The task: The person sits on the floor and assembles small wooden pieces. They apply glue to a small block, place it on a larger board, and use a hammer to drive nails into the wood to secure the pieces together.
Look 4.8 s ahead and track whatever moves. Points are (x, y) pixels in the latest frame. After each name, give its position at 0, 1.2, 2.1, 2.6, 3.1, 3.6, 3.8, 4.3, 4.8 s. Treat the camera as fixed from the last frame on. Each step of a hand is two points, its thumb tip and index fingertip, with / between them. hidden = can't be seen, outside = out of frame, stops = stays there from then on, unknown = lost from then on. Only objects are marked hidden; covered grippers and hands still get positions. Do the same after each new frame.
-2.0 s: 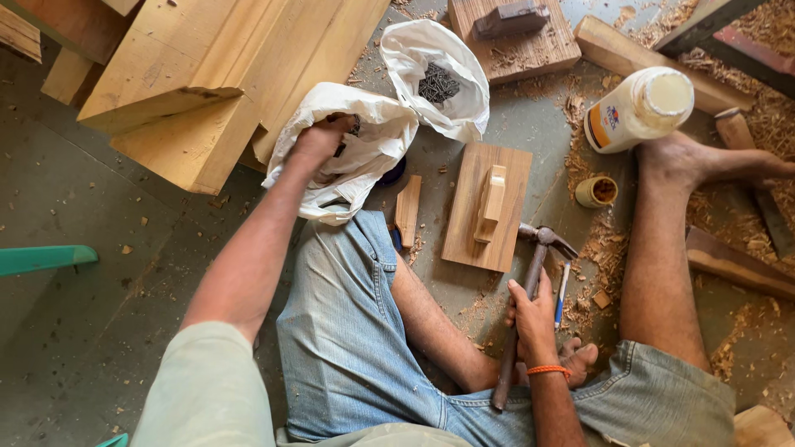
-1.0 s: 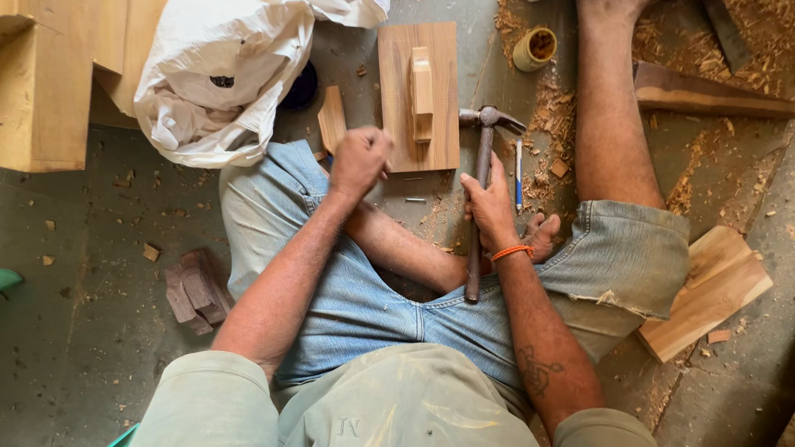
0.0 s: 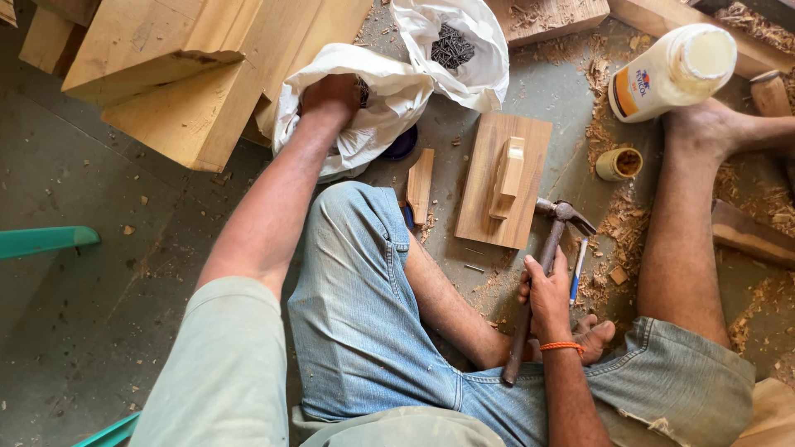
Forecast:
claw hammer: (542, 271) (546, 267) (554, 268) (556, 270) (556, 271) (553, 270) (557, 271) (587, 264) (569, 267)
handful of nails: hidden (360, 98) (473, 263) stops
left hand: (360, 96)/(355, 94) (363, 99)/(360, 95) (459, 249)/(460, 246) (470, 269)/(464, 266) (478, 244)/(482, 235) (494, 205)/(493, 204) (497, 206)/(498, 203) (504, 214)/(514, 184) (500, 212)/(506, 172)
right hand: (528, 259)/(545, 241) (529, 256)/(551, 237) (558, 256)/(570, 244) (556, 258)/(574, 243) (552, 258)/(571, 242) (548, 258)/(560, 240) (553, 260)/(551, 246) (569, 279)/(610, 244) (554, 281)/(574, 248)

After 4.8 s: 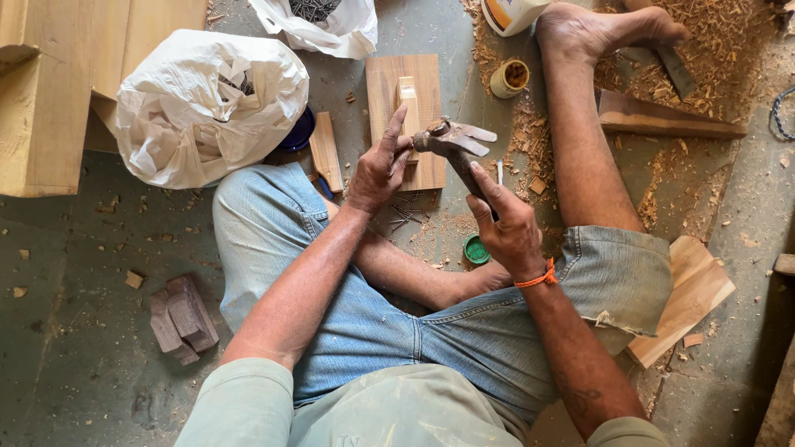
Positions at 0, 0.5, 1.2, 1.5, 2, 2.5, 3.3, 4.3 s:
claw hammer: (477, 184) (484, 178) (491, 166) (506, 157) (514, 175) (529, 196) (489, 162) (482, 182)
left hand: (410, 153)/(401, 110) (412, 156)/(399, 111) (413, 116)/(419, 89) (413, 116)/(417, 89) (412, 114)/(418, 89) (416, 121)/(420, 95) stops
right hand: (469, 201)/(476, 164) (475, 195)/(485, 159) (482, 190)/(496, 151) (500, 190)/(514, 154) (495, 204)/(506, 169) (515, 216)/(524, 186) (485, 193)/(481, 166) (476, 193)/(473, 173)

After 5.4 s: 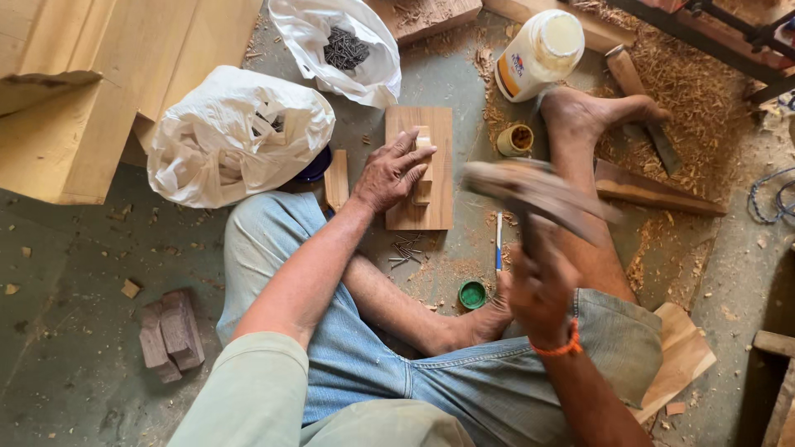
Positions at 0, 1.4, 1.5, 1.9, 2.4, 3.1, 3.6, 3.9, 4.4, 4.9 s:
claw hammer: (532, 230) (485, 128) (460, 129) (460, 131) (473, 138) (473, 125) (502, 251) (512, 285) stops
brown wooden board with handle block: (419, 168) (422, 139) (420, 135) (421, 137) (425, 146) (421, 137) (417, 129) (417, 138) (417, 131) (428, 136)
left hand: (425, 167)/(433, 149) (436, 125)/(414, 109) (434, 122)/(414, 107) (432, 124)/(412, 108) (437, 128)/(417, 111) (432, 123)/(412, 107) (421, 124)/(401, 110) (399, 201)/(372, 137) (410, 203)/(388, 120) (423, 197)/(382, 123)
right hand: (508, 253)/(514, 220) (489, 140)/(502, 107) (469, 138)/(476, 105) (480, 133)/(481, 109) (488, 142)/(495, 108) (474, 136)/(483, 100) (503, 225)/(507, 207) (454, 131)/(451, 95) (447, 135)/(432, 117) (450, 183)/(432, 175)

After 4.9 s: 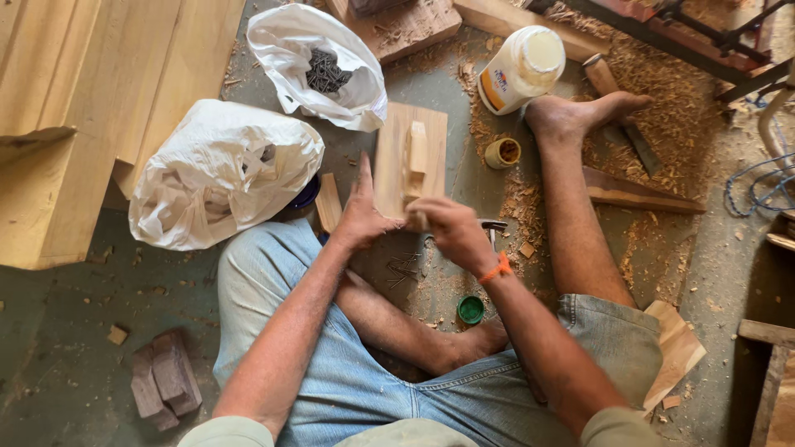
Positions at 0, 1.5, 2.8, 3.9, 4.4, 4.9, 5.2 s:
brown wooden board with handle block: (411, 161) (404, 220) (410, 237) (423, 232) (436, 248) (284, 95) outside
left hand: (410, 221)/(365, 150) (368, 237)/(366, 200) (362, 238)/(364, 210) (376, 233)/(385, 217) (401, 264)/(402, 231) (216, 226)/(196, 178) outside
right hand: (436, 207)/(418, 200) (463, 186)/(439, 162) (452, 276)/(420, 261) (461, 264)/(422, 247) (479, 261)/(457, 222) (566, 185)/(578, 148) (606, 117)/(588, 96)

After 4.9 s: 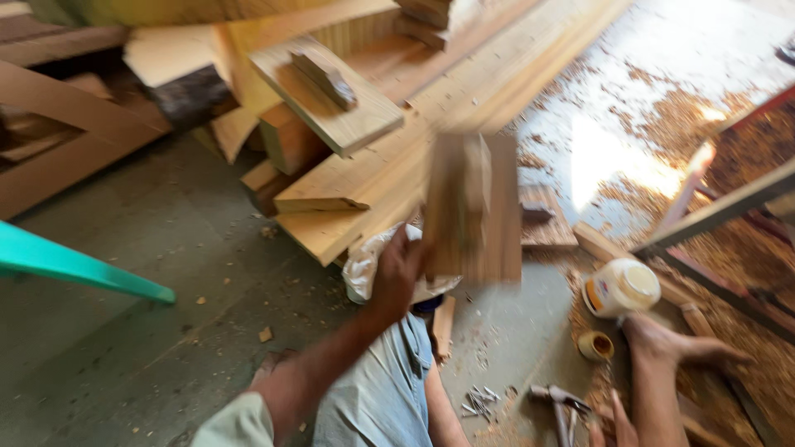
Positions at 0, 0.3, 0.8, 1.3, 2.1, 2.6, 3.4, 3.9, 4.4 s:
brown wooden board with handle block: (472, 206) (409, 55) (377, 41) (379, 37) (379, 37) hidden hidden hidden hidden
stack of wooden boards: (435, 19) (435, 19) (435, 19) (435, 19) (472, 22) (525, 74) outside outside outside
left hand: (426, 241)/(424, 218) (425, 56)/(386, 47) (431, 59)/(389, 41) (487, 54)/(472, 64) (478, 31)/(467, 39) (488, 137)/(492, 137) outside outside (479, 294)/(485, 290)
right hand: (656, 356)/(672, 335) (702, 319)/(688, 303) (729, 322)/(690, 309) (746, 317)/(682, 302) (766, 323)/(699, 311) (655, 364)/(651, 362) outside outside outside

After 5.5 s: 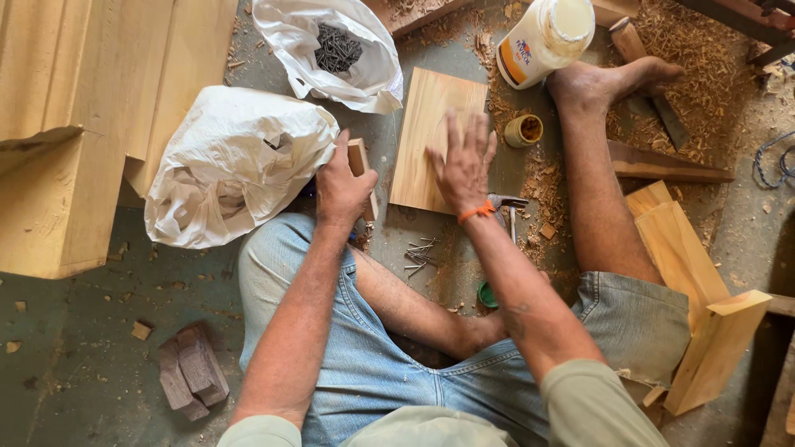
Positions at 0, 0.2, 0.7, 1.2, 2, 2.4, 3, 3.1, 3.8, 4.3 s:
claw hammer: (504, 214) (504, 214) (504, 214) (504, 214) (504, 214) (504, 214) (504, 214) (504, 214) (504, 214) (593, 356)
small wooden handle block: (363, 176) (349, 155) (389, 201) (355, 175) (388, 197) (391, 162) (437, 171) (441, 177) (466, 187) (466, 187)
pale rectangular wooden board: (437, 140) (442, 138) (438, 122) (394, 147) (437, 132) (421, 132) (422, 166) (432, 175) stops
blue and white pen: (513, 226) (513, 226) (513, 226) (513, 226) (513, 226) (513, 226) (513, 226) (522, 226) (589, 223) (639, 234)
left hand: (369, 169)/(342, 125) (362, 159)/(334, 115) (402, 185)/(401, 166) (362, 154)/(360, 145) (406, 179)/(406, 151) (399, 159)/(373, 117) (428, 177)/(414, 164) (435, 185)/(413, 162) (519, 256)/(497, 242) (556, 342)/(540, 340)
right hand: (421, 148)/(449, 112) (414, 190)/(411, 156) (468, 157)/(490, 126) (431, 220)/(447, 180) (410, 214)/(427, 165) (407, 200)/(440, 151) (457, 197)/(476, 161) (493, 199)/(501, 188) (582, 229)/(596, 209) (614, 236)/(614, 213)

